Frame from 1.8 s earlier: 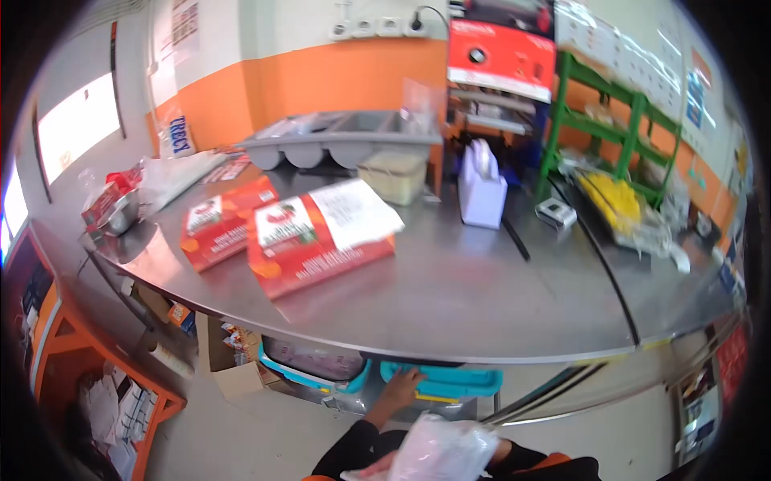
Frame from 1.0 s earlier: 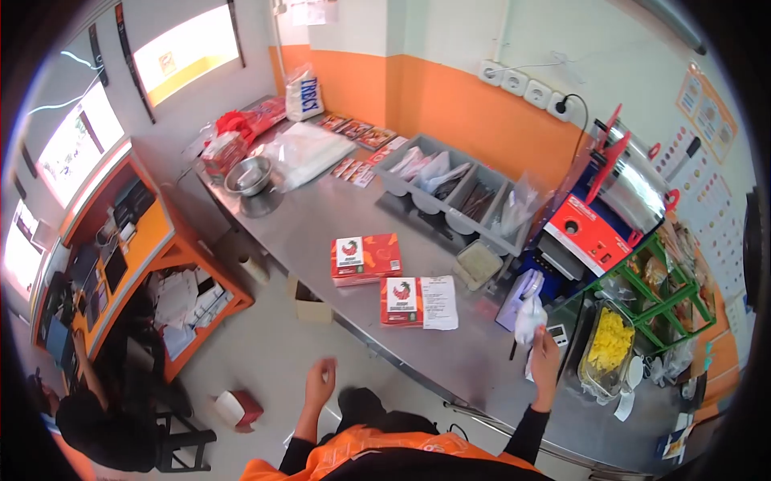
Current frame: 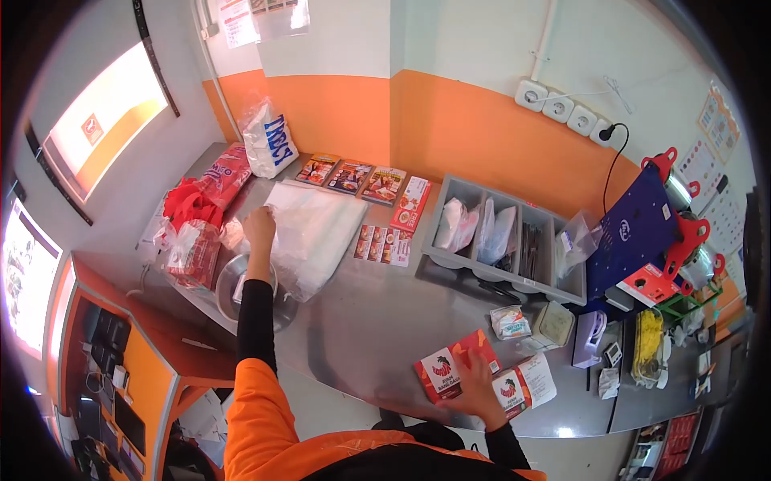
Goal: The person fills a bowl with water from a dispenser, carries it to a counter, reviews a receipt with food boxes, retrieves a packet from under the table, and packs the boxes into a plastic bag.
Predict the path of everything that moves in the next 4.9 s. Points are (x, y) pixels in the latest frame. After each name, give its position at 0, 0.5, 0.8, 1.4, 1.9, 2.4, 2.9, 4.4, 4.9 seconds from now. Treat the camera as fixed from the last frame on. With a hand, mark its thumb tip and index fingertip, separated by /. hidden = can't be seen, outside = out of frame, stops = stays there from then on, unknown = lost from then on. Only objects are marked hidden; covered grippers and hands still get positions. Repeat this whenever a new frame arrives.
red food box: (455, 366) (468, 330) stops
clear plastic bag: (308, 233) (319, 234) (387, 358) (407, 389) (417, 398) (399, 421) (418, 429) (397, 392) (379, 367)
left hand: (269, 210)/(267, 210) (305, 280)/(311, 235) (396, 387)/(401, 379) (407, 408)/(411, 403) (382, 391)/(397, 391) (330, 403)/(332, 403) (363, 393)/(376, 402) (349, 377)/(348, 348) (381, 368)/(384, 361)
right hand: (444, 395)/(459, 352) (433, 366)/(454, 331) (404, 401)/(424, 383) (424, 412)/(429, 400) (456, 400)/(453, 400) (441, 403)/(441, 396) (458, 431)/(448, 420) (395, 411)/(398, 399) (385, 391)/(383, 372)

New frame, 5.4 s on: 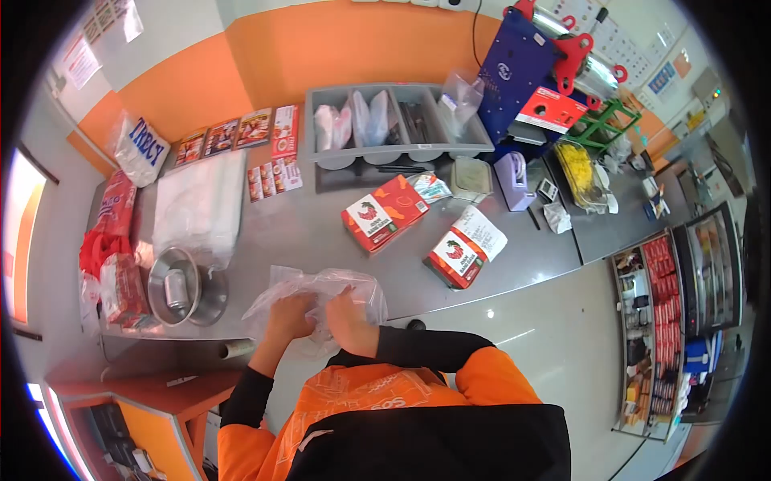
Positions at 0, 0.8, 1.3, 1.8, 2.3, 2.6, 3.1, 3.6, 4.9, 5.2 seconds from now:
red food box: (384, 213) (384, 213) (384, 213) (384, 213) (384, 213) (384, 213) (384, 213) (384, 213) (373, 175) (309, 266)
clear plastic bag: (318, 304) (324, 288) (312, 286) (315, 270) (310, 259) (309, 259) (309, 256) (319, 260) (300, 271) (277, 287)
left hand: (309, 316)/(314, 301) (309, 310)/(313, 268) (307, 286)/(306, 253) (316, 289)/(306, 265) (310, 298)/(305, 279) (305, 292)/(299, 273) (252, 274)/(244, 258) (348, 199)/(348, 182) (287, 280)/(283, 263) (257, 298)/(224, 284)
right hand: (339, 315)/(343, 304) (351, 291)/(331, 265) (309, 254)/(288, 249) (321, 127)/(327, 120) (342, 87)/(343, 85) (329, 126)/(334, 126) (309, 279)/(306, 269) (362, 239)/(348, 231) (395, 205)/(363, 139) (337, 287)/(305, 221)

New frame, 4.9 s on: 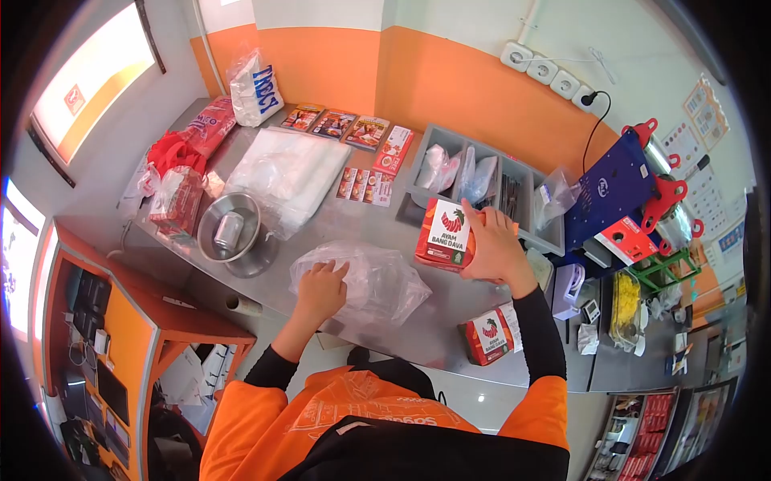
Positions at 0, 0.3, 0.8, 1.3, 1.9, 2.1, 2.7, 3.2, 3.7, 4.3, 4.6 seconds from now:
red food box: (464, 237) (374, 285) (329, 276) (344, 277) (344, 277) hidden hidden hidden hidden hidden hidden
red food box with receipt: (496, 333) (496, 333) (496, 333) (496, 331) (407, 296) (355, 278) (346, 273) (414, 291) stops
clear plastic bag: (360, 283) (336, 287) (336, 287) (336, 287) (336, 287) (336, 287) (362, 279) (361, 271) (350, 268) stops
small white packet: (493, 264) (493, 264) (493, 264) (493, 264) (493, 264) (493, 264) (493, 264) (488, 260) (342, 227) (427, 255) (427, 255)
left hand: (340, 282)/(345, 266) (303, 282)/(282, 255) (289, 299)/(279, 272) (477, 359)/(452, 335) (383, 296)/(367, 268) (334, 277)/(325, 255) (372, 319)/(371, 264) (334, 236)/(337, 222) (333, 213)/(333, 211) (314, 242)/(293, 219) (300, 280)/(298, 272)
right hand: (466, 270)/(468, 201) (385, 313)/(386, 244) (334, 298)/(349, 249) (519, 325)/(525, 322) (439, 321)/(445, 312) (387, 300)/(396, 290) (418, 275)/(417, 267) (481, 268)/(501, 247) (352, 232)/(350, 216) (360, 232)/(375, 220) (397, 273)/(403, 272)

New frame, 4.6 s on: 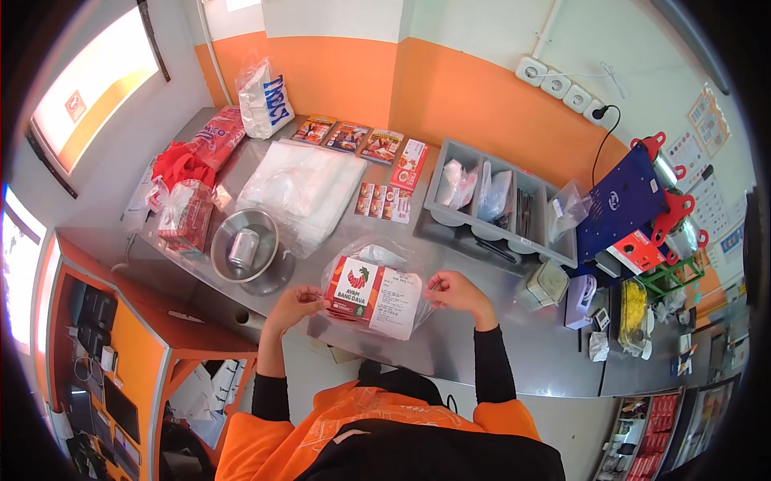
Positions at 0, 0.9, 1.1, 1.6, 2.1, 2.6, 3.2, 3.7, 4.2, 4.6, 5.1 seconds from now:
red food box with receipt: (372, 297) (372, 297) (372, 297) (372, 297) (372, 297) (372, 297) (372, 297) (372, 297) (372, 297) (372, 297) (451, 306)
clear plastic bag: (373, 286) (416, 292) (444, 299) (442, 302) (444, 309) (444, 316) (450, 313) (456, 310) (462, 306) (463, 302) (467, 299)
small white packet: (381, 255) (381, 255) (381, 255) (381, 255) (381, 255) (381, 255) (381, 255) (381, 255) (381, 255) (381, 255) (441, 272)
left hand: (327, 302)/(323, 294) (365, 298)/(365, 295) (385, 305)/(380, 293) (375, 283)/(381, 293) (387, 313)/(378, 299) (389, 327)/(391, 313) (387, 335)/(396, 304) (396, 320)/(395, 303) (395, 292)/(401, 281) (408, 283)/(405, 271) (408, 255)/(408, 246)
right hand: (425, 293)/(430, 292) (479, 291)/(473, 291) (513, 302)/(514, 300) (498, 309)/(510, 306) (495, 344)/(507, 326) (478, 355)/(487, 332) (492, 353)/(499, 325) (512, 330)/(515, 318) (514, 327)/(517, 299) (526, 297)/(531, 271) (533, 269)/(530, 241)

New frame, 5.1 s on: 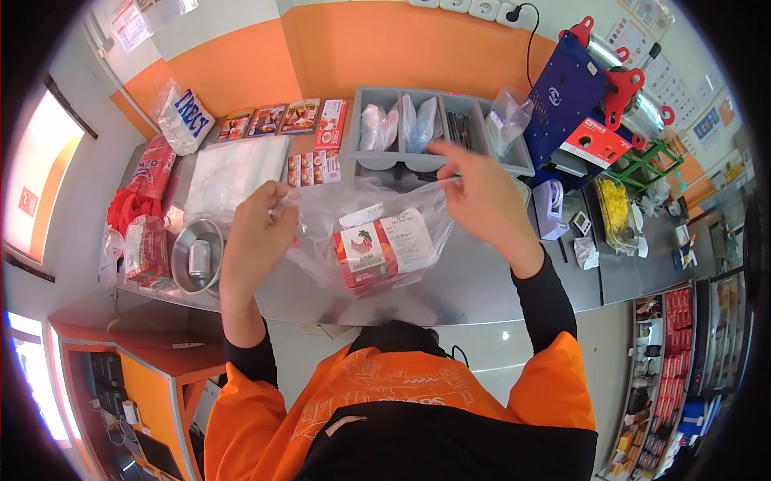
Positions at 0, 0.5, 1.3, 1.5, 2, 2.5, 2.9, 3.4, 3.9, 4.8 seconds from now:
red food box with receipt: (384, 248) (384, 254) (366, 264) stops
clear plastic bag: (373, 234) (371, 244) (372, 255) (357, 241) (357, 237) (359, 260) (368, 243) (381, 244) (422, 233) (405, 233)
left hand: (293, 209)/(295, 200) (295, 296)/(273, 260) (343, 302)/(332, 269) (322, 297)/(272, 237) (340, 221)/(338, 197) (364, 266)/(361, 235) (371, 264)/(371, 233) (394, 266)/(403, 251) (427, 229)/(427, 228) (423, 227)/(421, 230)
right hand: (447, 181)/(431, 151) (457, 268)/(450, 236) (413, 288)/(408, 270) (441, 279)/(454, 222) (383, 219)/(387, 164) (331, 252)/(317, 222) (389, 253)/(387, 228) (393, 283)/(416, 245) (401, 282)/(447, 255) (498, 204)/(498, 200)

